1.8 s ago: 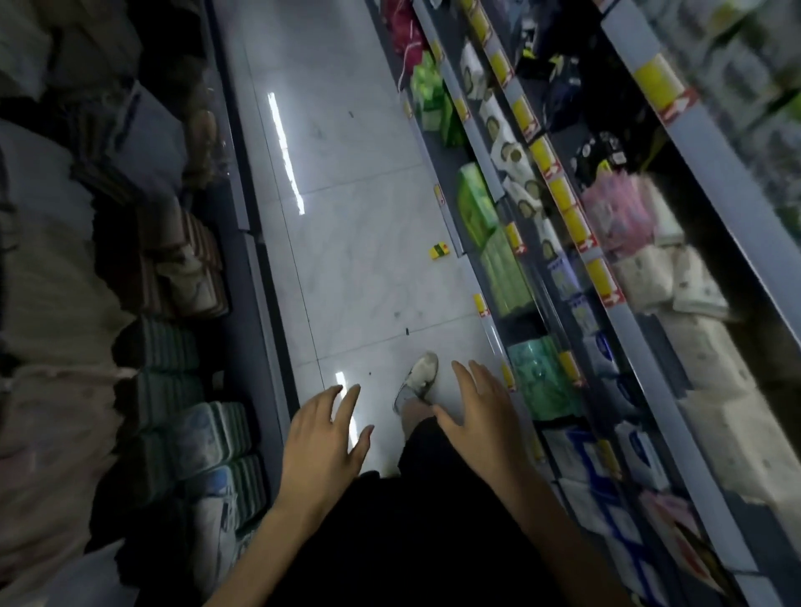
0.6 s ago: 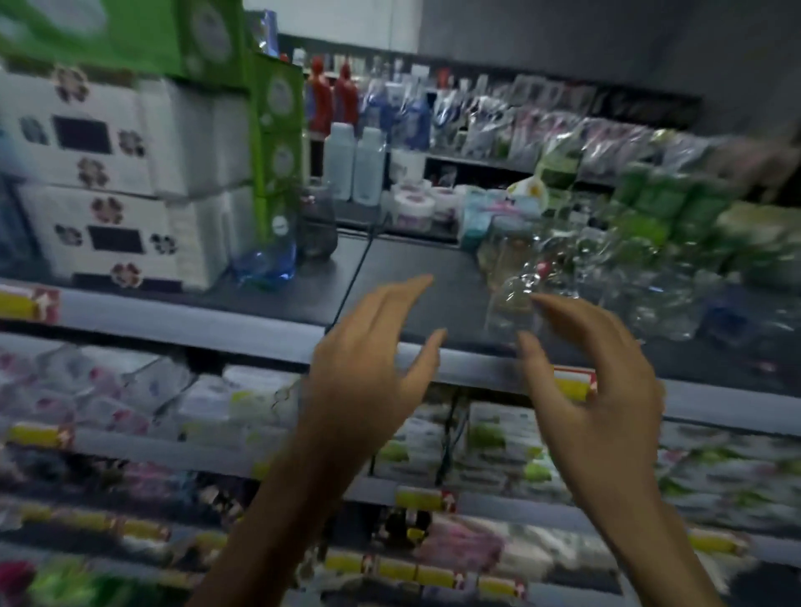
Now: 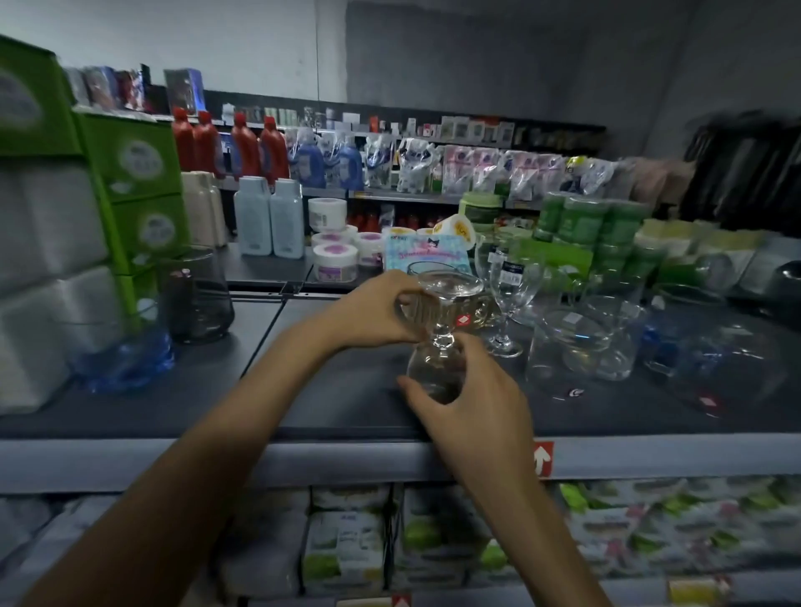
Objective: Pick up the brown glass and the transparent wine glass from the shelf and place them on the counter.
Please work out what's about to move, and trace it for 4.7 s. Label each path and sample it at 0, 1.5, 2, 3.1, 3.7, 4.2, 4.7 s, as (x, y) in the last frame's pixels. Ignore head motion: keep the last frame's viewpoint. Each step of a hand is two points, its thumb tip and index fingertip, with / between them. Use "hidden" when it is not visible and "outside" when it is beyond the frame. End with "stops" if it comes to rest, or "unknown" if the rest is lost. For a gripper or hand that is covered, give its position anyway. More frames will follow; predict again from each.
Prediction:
brown ribbed glass mug: (436, 304) (361, 451) outside outside outside outside outside
transparent wine glass: (442, 340) (712, 562) hidden outside outside outside outside
left hand: (432, 334)/(436, 305) (364, 497)/(355, 355) unknown
right hand: (399, 379)/(443, 337) outside/(768, 572) unknown

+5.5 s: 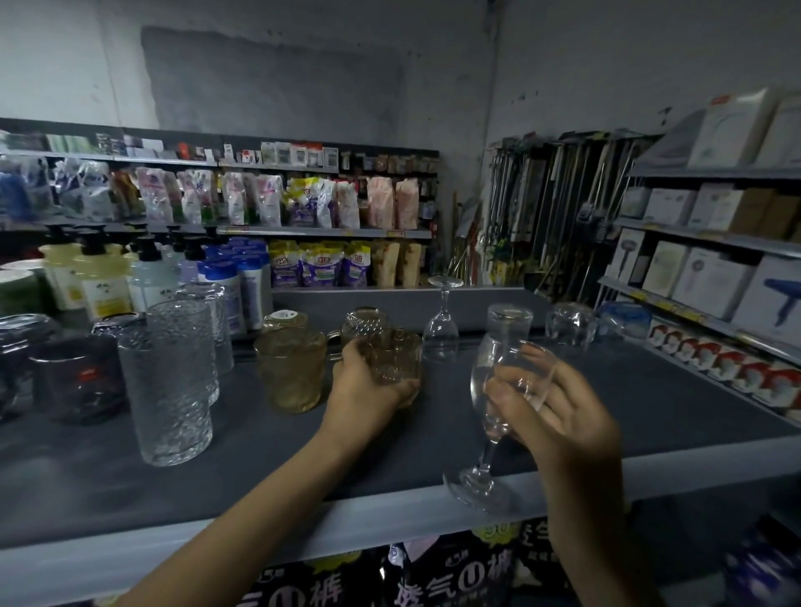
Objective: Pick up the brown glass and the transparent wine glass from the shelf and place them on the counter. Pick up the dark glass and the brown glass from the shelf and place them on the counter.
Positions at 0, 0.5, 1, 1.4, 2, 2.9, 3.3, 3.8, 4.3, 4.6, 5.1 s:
transparent wine glass: (503, 407) (525, 350) (478, 338) (476, 329) (476, 329) hidden hidden hidden hidden hidden hidden
left hand: (425, 385)/(375, 345) (513, 404)/(478, 350) (491, 342)/(470, 316) (484, 335)/(460, 314) (512, 380)/(465, 360) outside unknown
right hand: (503, 402)/(515, 356) (524, 347)/(529, 310) (476, 324)/(490, 303) (467, 321)/(483, 297) (500, 337)/(522, 287) outside unknown

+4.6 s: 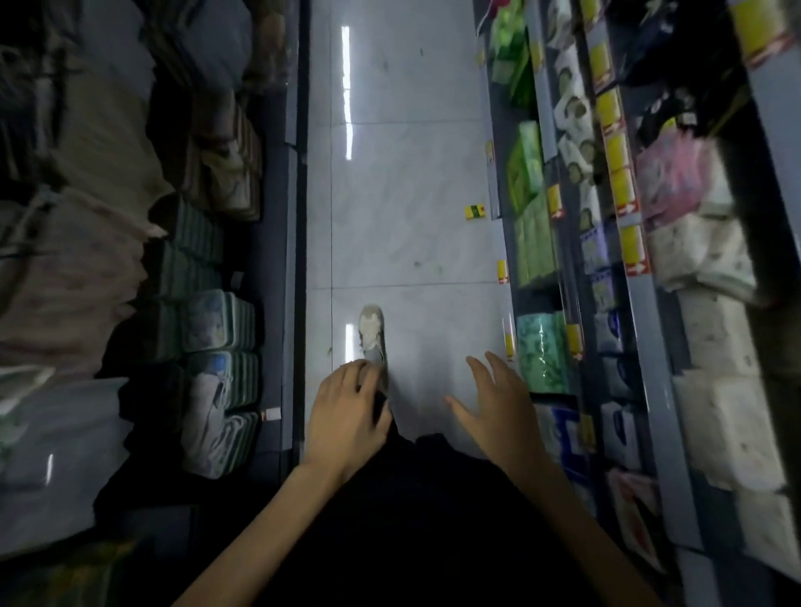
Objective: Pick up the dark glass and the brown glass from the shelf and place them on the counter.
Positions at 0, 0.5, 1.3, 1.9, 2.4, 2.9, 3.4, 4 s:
left hand: (386, 408)/(377, 372) (352, 174)/(356, 153) outside outside unknown
right hand: (450, 404)/(473, 367) (422, 208)/(445, 190) outside outside unknown

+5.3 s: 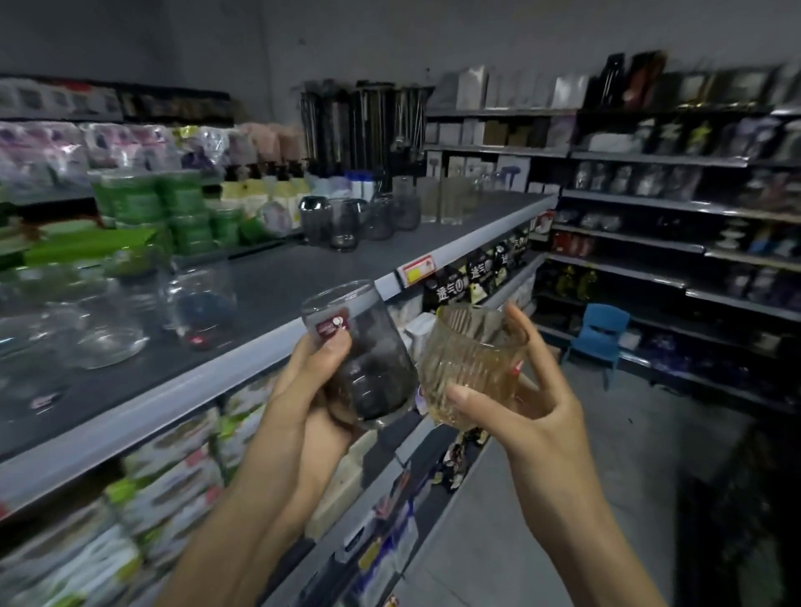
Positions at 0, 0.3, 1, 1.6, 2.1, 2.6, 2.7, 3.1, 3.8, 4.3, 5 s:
dark smoky glass tumbler: hidden (425, 295) (404, 220) (379, 218) (379, 224) stops
brown ribbed glass mug: (471, 365) (512, 291) (467, 218) (459, 205) (469, 202) (498, 201) (506, 204) (534, 207) (507, 189) (503, 193) (523, 187)
right hand: (452, 391)/(517, 302) (500, 313)/(540, 247) (467, 230)/(471, 193) (454, 218)/(458, 184) (466, 215)/(466, 182) (498, 216)/(503, 176) (504, 221)/(514, 179) (528, 228)/(538, 194) (509, 202)/(507, 177) (505, 204)/(500, 183) (527, 196)/(524, 182)

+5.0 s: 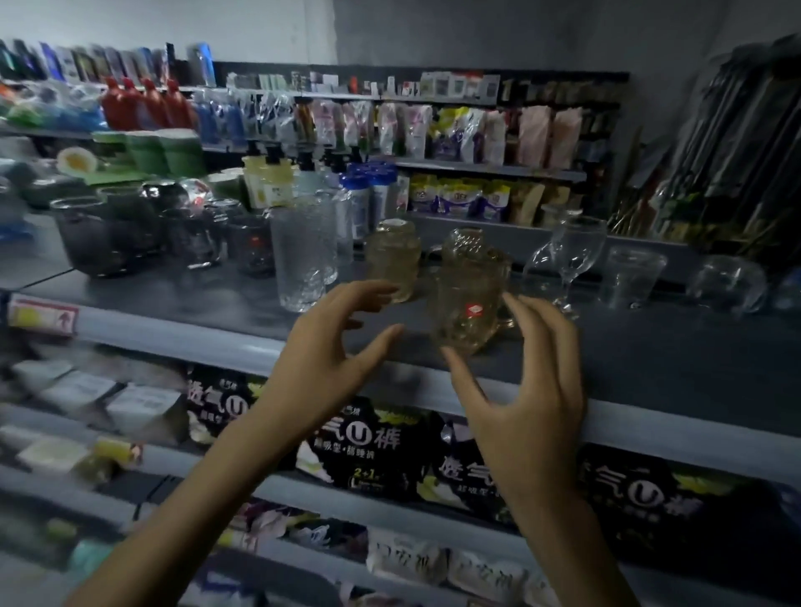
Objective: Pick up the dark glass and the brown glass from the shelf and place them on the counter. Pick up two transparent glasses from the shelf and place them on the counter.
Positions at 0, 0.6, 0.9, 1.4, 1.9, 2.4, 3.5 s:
left hand: (400, 327)/(396, 289) outside outside outside outside outside outside
right hand: (454, 346)/(507, 298) outside outside outside outside outside outside

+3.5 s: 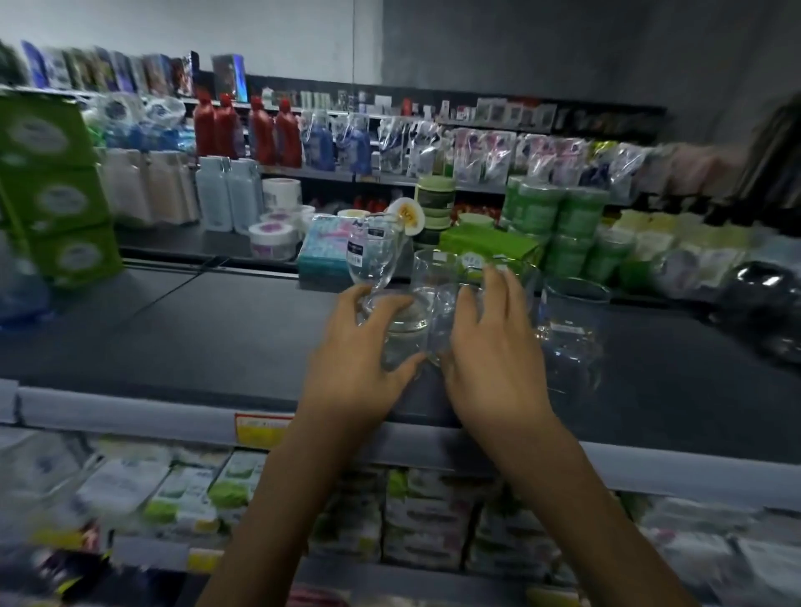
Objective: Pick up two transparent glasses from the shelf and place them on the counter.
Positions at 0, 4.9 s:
clear glass with red label: (398, 328) outside
clear glass tumbler: (492, 313) outside
left hand: (423, 357)/(408, 300) outside
right hand: (448, 351)/(468, 285) outside

